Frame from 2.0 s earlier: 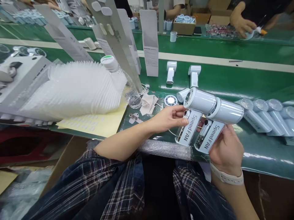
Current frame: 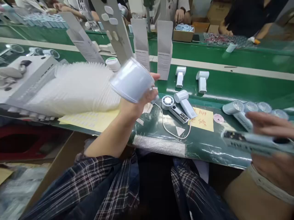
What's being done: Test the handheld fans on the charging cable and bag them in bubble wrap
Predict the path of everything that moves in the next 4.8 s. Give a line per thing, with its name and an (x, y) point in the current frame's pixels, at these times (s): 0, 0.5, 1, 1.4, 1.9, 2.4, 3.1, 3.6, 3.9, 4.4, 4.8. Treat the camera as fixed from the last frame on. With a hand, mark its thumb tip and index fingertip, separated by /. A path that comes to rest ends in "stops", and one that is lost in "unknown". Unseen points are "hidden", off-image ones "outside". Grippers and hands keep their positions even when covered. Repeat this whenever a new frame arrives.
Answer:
light blue handheld fan: (134, 84) (180, 99) (201, 105) (211, 109) (214, 109) stops
light blue handheld fan: hidden hidden (199, 117) (225, 109) (228, 108) stops
light blue handheld fan: (180, 76) (180, 76) (180, 76) (180, 76) (180, 76) (189, 59) (166, 95) (161, 96) (156, 92) (163, 95) (189, 105)
light blue handheld fan: (202, 80) (202, 80) (202, 80) (202, 80) (208, 78) (198, 67) (159, 104) (152, 101) (148, 98) (151, 105) (174, 117)
white charging cable: (172, 134) (172, 134) (172, 134) (172, 134) (172, 134) (172, 134) (182, 139) (156, 139) (157, 140) (160, 140) (167, 138)

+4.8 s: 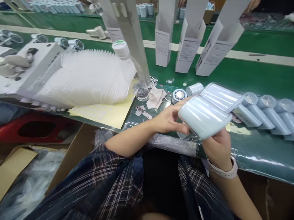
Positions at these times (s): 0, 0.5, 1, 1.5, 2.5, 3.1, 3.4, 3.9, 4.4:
light blue handheld fan: (221, 103) (231, 115) (220, 112) (219, 118) (218, 117) (219, 114) (222, 123) (233, 125) (230, 125)
light blue handheld fan: (201, 118) (210, 103) hidden (197, 102) hidden (199, 105) hidden hidden hidden
white charging cable: (180, 137) (190, 136) stops
left hand: (191, 124)/(191, 115) (197, 123)/(196, 106) (196, 124)/(196, 106) (195, 115)/(191, 104) (197, 115)/(186, 102) (195, 119)/(195, 105) (194, 116)/(195, 111) (195, 122)/(193, 109) (197, 126)/(195, 112)
right hand: (198, 127)/(202, 112) (212, 129)/(208, 121) (208, 126)/(204, 117) (209, 127)/(205, 120) (224, 120)/(205, 118) (227, 121)/(212, 115) (229, 120)/(213, 122) (241, 124)/(228, 116) (233, 124)/(224, 116)

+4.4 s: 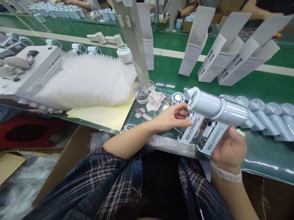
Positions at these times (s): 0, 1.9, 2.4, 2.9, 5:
light blue handheld fan: (224, 122) hidden outside hidden hidden
light blue handheld fan: (199, 111) (209, 141) (269, 149) (287, 149) (287, 149)
light blue handheld fan: (187, 95) (187, 95) (187, 95) (187, 95) (196, 101)
left hand: (195, 127)/(194, 114) (221, 182)/(213, 124) unknown
right hand: (228, 124)/(219, 117) (195, 152)/(241, 119) (266, 153)/outside (208, 116)/(210, 111) (188, 109)/(196, 101)

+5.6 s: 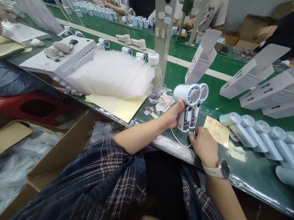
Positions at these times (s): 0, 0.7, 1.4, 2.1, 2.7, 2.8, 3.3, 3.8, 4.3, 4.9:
light blue handheld fan: (187, 103) (182, 101) (180, 104) (191, 107) (201, 109) (202, 110) (197, 109) (200, 113) (198, 111) (207, 114)
light blue handheld fan: (199, 100) (196, 99) (196, 99) (237, 123) (224, 121) (225, 122) (223, 125) (219, 124) (222, 126) (226, 129)
white charging cable: (181, 144) (171, 141) (174, 142) (177, 109) stops
left hand: (180, 100)/(192, 111) (170, 90)/(185, 108) (166, 101)/(184, 113) unknown
right hand: (194, 132)/(198, 136) (184, 130)/(181, 137) (190, 130)/(187, 139) (214, 135)/(215, 128) (211, 132)/(209, 127) (211, 132)/(209, 126) (211, 134)/(210, 128) (210, 132)/(207, 127) (213, 133)/(210, 130) (226, 134)/(215, 129)

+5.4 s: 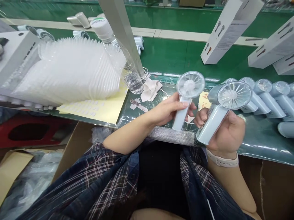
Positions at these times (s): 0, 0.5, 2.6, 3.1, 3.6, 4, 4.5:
light blue handheld fan: (187, 95) (194, 92) (145, 103) (181, 120) (184, 118) (169, 126) (171, 129)
light blue handheld fan: (224, 107) (233, 105) hidden hidden hidden hidden hidden
left hand: (191, 104)/(190, 100) (190, 110)/(193, 98) (174, 95)/(165, 84) (179, 128)/(196, 136) (192, 135)/(196, 125) (175, 128)/(171, 101) (162, 116)/(173, 107)
right hand: (233, 108)/(212, 117) (236, 111)/(231, 104) unknown

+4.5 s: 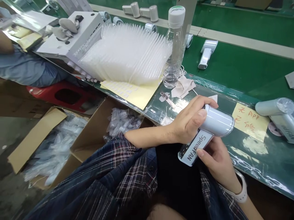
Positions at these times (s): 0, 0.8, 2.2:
light blue handheld fan: (209, 131) (217, 127) (216, 118)
left hand: (211, 114)/(217, 110) (181, 86)/(181, 77) (209, 106)/(214, 107)
right hand: (196, 145)/(196, 132) (202, 139)/(207, 135) (218, 133)/(221, 121)

